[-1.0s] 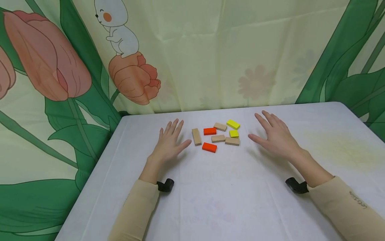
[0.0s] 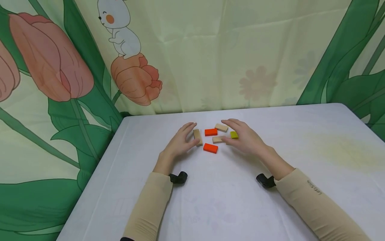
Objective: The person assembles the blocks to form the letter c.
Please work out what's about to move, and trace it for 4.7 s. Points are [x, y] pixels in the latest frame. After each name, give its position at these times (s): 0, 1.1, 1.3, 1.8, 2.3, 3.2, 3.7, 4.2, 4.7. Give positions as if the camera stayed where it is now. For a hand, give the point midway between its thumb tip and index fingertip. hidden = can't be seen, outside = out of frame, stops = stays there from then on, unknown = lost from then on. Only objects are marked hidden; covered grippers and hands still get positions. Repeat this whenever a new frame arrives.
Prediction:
left hand: [200, 132] [200, 137] [200, 137] [202, 138] [203, 139] [206, 140] unknown
right hand: [224, 131] [214, 149] [215, 151] [216, 152] [217, 156] [216, 157] stops

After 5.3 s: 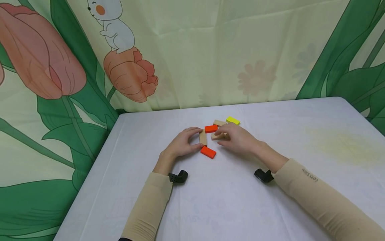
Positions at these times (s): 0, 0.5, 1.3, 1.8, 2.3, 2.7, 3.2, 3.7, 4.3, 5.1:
plain wooden block: [218, 136] [218, 136] [218, 136] [219, 134] [222, 138] [225, 143] [224, 153] [224, 157] stops
right hand: [219, 140] [222, 137] [221, 137] [222, 136] [226, 139] [230, 144] [229, 154] [229, 158] [228, 160] [226, 160]

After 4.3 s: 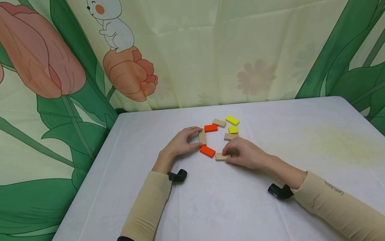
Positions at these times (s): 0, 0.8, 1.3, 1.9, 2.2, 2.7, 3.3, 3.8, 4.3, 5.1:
plain wooden block: [231, 137] [231, 137] [231, 137] [231, 137] [231, 137] [231, 137] [231, 137] [232, 137] [233, 140] [238, 148]
right hand: [227, 159] [225, 160] [226, 160] [226, 160] [226, 159] [229, 148] [236, 140] [238, 140] [239, 142] [244, 147]

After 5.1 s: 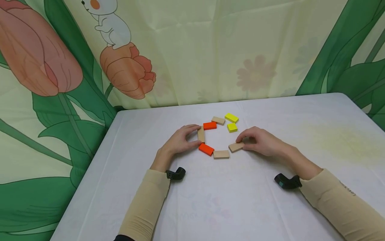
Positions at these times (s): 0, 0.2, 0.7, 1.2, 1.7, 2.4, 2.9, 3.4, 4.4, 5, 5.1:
right hand: [243, 145] [243, 147] [243, 148] [242, 146] [241, 148] [240, 148] [240, 147] [241, 145] [240, 129] [237, 129] [237, 129]

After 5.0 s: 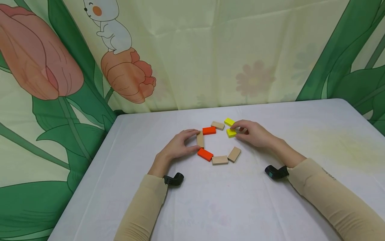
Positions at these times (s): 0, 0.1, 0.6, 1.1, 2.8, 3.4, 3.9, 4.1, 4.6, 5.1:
small yellow square block: [232, 133] [231, 133] [233, 134] [236, 138] [237, 142] stops
right hand: [236, 134] [236, 134] [237, 135] [241, 140] [242, 144] [242, 145] [242, 144] [243, 142] [242, 135] [233, 125]

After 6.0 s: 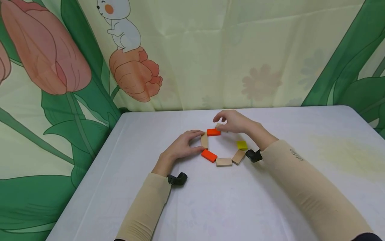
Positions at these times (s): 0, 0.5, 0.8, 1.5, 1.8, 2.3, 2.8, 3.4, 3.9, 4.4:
red block: [214, 132] [214, 132] [214, 132] [213, 130] [212, 127] [208, 126] stops

